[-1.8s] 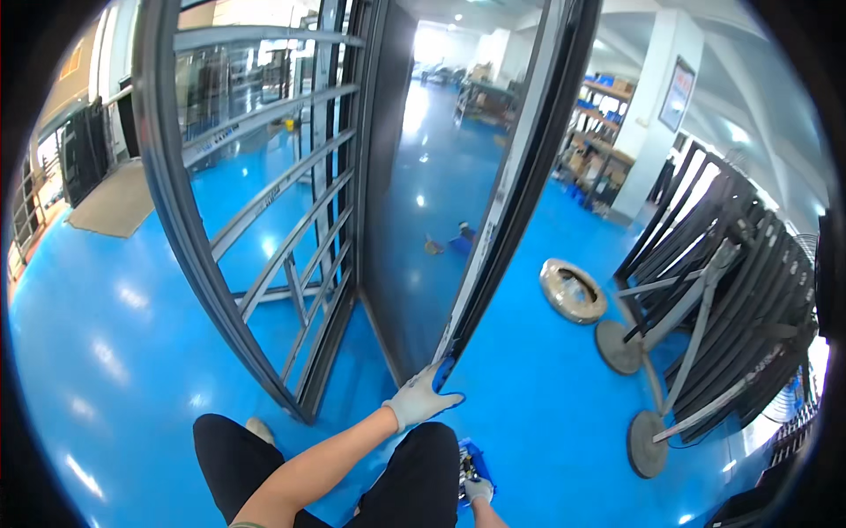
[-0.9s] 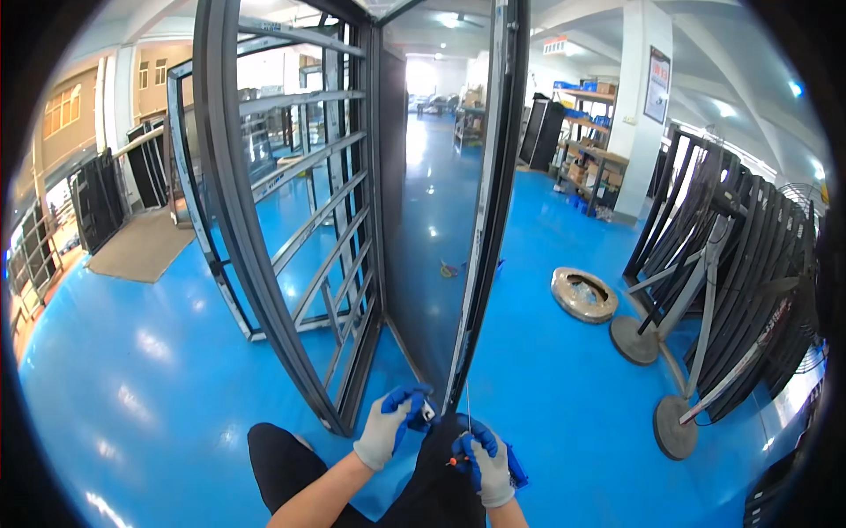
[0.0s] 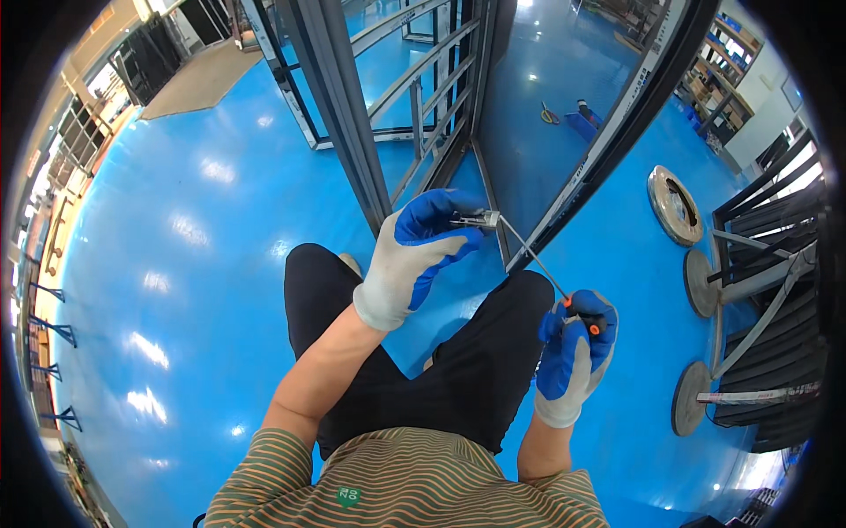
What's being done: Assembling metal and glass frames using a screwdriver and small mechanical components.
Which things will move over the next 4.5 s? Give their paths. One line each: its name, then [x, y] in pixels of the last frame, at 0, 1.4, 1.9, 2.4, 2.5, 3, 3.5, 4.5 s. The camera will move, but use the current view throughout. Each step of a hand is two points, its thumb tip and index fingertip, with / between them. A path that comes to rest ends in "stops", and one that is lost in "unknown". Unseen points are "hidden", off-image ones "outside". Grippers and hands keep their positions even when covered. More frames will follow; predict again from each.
black and orange T-handle screwdriver: [571, 306] [528, 306] [496, 238] [439, 202] [438, 207] [426, 211] [435, 219] [437, 219]
small silver metal latch block: [481, 220] [462, 209] [449, 147] [423, 146] [423, 153] [419, 158] [422, 153] [429, 154]
left hand: [470, 226]/[469, 197] [443, 221]/[446, 201] [425, 148]/[438, 134] [421, 144]/[431, 137] [419, 152]/[429, 145] [415, 165]/[418, 155] [416, 157]/[418, 150] [420, 157]/[426, 147]
right hand: [572, 324]/[577, 293] [513, 324]/[525, 299] [494, 243]/[497, 206] [448, 190]/[437, 175] [446, 196]/[437, 182] [428, 205]/[419, 195] [441, 203]/[431, 190] [437, 207]/[436, 189]

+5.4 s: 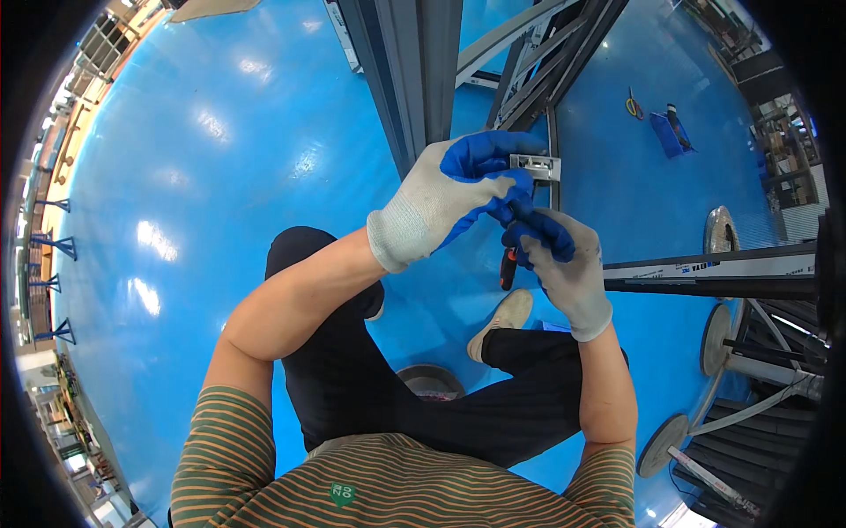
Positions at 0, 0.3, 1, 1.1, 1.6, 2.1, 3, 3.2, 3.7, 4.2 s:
black and orange T-handle screwdriver: [510, 260] [508, 263] [509, 277] [509, 281] [500, 270] [505, 276] [501, 254] [507, 261] [506, 259] [543, 238]
small silver metal latch block: [535, 168] [533, 170] [531, 183] [535, 188] [530, 189] [535, 191] [535, 188] [534, 185] [534, 189] [562, 161]
left hand: [521, 180]/[527, 148] [524, 184]/[527, 154] [517, 195]/[524, 172] [516, 193]/[528, 167] [516, 207]/[525, 178] [521, 206]/[533, 177] [521, 201]/[527, 171] [521, 200]/[526, 170] [517, 206]/[526, 170] [538, 182]/[545, 136]
right hand: [520, 245]/[520, 216] [520, 246]/[515, 217] [521, 246]/[514, 222] [519, 247]/[510, 224] [514, 249]/[502, 222] [516, 255]/[512, 219] [520, 245]/[516, 210] [521, 241]/[520, 207] [519, 242]/[520, 208] [560, 199]/[543, 172]

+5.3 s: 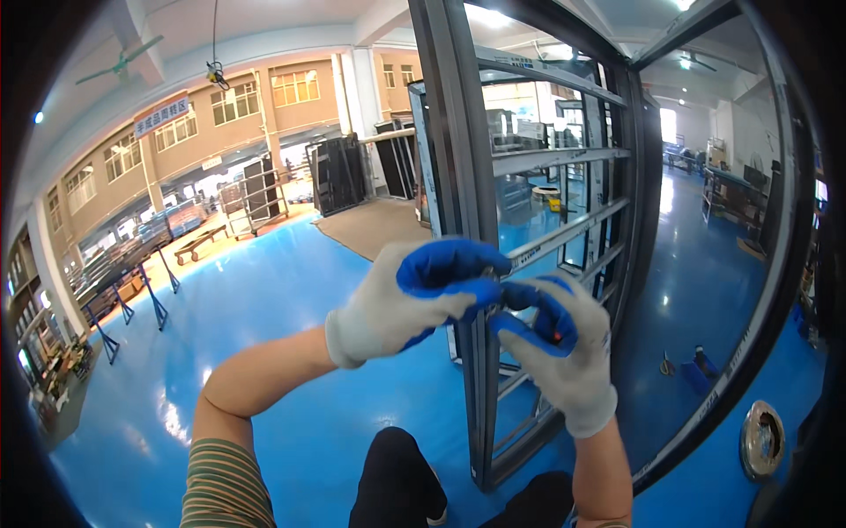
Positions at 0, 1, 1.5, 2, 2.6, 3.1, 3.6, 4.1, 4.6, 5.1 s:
black and orange T-handle screwdriver: [555, 338] [522, 145] hidden hidden [610, 256] [590, 85] [584, 76] [583, 64] [577, 60] [585, 63]
small silver metal latch block: [492, 280] [478, 82] hidden hidden [451, 70] [446, 68] [460, 73] hidden hidden hidden
left hand: [482, 304]/[496, 265] [437, 81]/[466, 50] [454, 80]/[478, 62] [457, 80]/[476, 70] [418, 68]/[454, 39] [406, 76]/[445, 41] [434, 79]/[455, 57] [442, 76]/[455, 53] [456, 78]/[467, 60] [461, 80]/[472, 68]
right hand: [498, 334]/[513, 292] [497, 81]/[492, 87] [465, 463]/[441, 470] outside/[472, 515] [625, 257]/[610, 228] [588, 99]/[573, 74] [590, 88]/[568, 65] [596, 77]/[577, 50] [608, 82]/[584, 55] [623, 65]/[584, 46]

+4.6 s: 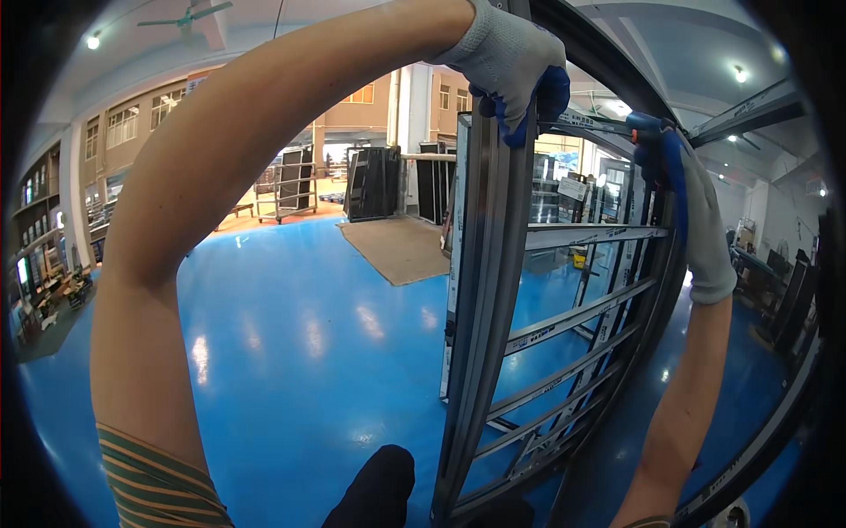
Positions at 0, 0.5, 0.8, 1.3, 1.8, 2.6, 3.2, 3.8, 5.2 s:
black and orange T-handle screwdriver: [640, 135] [647, 140] [652, 146] [657, 140] [650, 147] [652, 146] [648, 141] stops
left hand: [506, 128]/[522, 109] [511, 131]/[526, 118] [515, 131]/[529, 122] [514, 137]/[526, 132] [511, 141]/[527, 137] [499, 142]/[524, 119] [506, 138]/[535, 100] [506, 140]/[535, 99] [504, 142]/[528, 98]
right hand: [668, 168]/[648, 130] [689, 152]/[650, 119] [687, 145]/[667, 108] [699, 152]/[675, 115] [690, 154]/[672, 125] [696, 159]/[679, 132] [693, 160]/[668, 123] [690, 162]/[668, 129] [678, 170]/[670, 137]

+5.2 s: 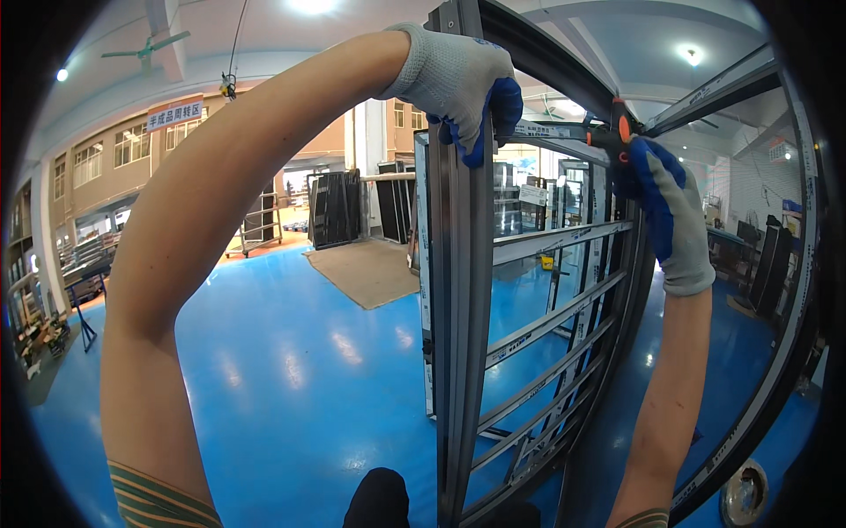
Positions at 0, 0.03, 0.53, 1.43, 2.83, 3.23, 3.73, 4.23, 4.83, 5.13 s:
left hand: [461, 156]/[483, 110] [461, 154]/[484, 108] [462, 153]/[483, 106] [460, 157]/[482, 111] [467, 121]/[489, 117] [468, 119]/[491, 116] [469, 125]/[489, 119] [469, 122]/[488, 118] stops
right hand: [640, 163]/[629, 131] [640, 157]/[626, 125] [645, 143]/[626, 117] [642, 156]/[622, 124] [641, 165]/[625, 112] [638, 171]/[628, 111] [639, 146]/[618, 130] [637, 132]/[630, 157] [638, 126]/[616, 110] [635, 174]/[628, 121]

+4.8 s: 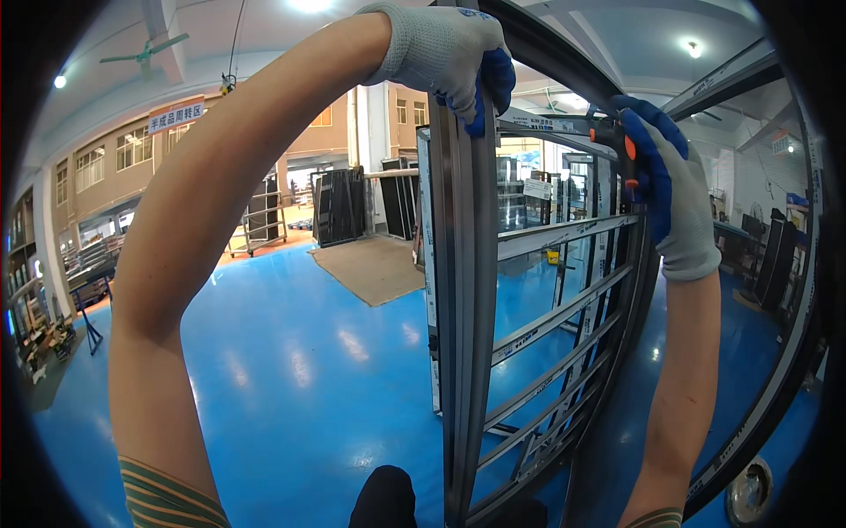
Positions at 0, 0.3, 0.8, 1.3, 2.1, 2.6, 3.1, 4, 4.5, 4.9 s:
black and orange T-handle screwdriver: [607, 136] [608, 136] [613, 136] [602, 119] [644, 127] [625, 316] outside hidden hidden hidden
left hand: [471, 112]/[492, 111] [472, 112]/[493, 108] [483, 120]/[499, 113] [463, 109]/[477, 96] [472, 86]/[466, 54] [513, 127]/[502, 81] [444, 184]/[447, 152] outside/[410, 520] outside/[401, 520] outside/[452, 521]
right hand: [641, 120]/[619, 104] [639, 168]/[631, 115] [642, 170]/[622, 118] [573, 117]/[578, 103] [634, 122]/[640, 99] [616, 313]/[630, 279] outside/[570, 517] outside outside outside

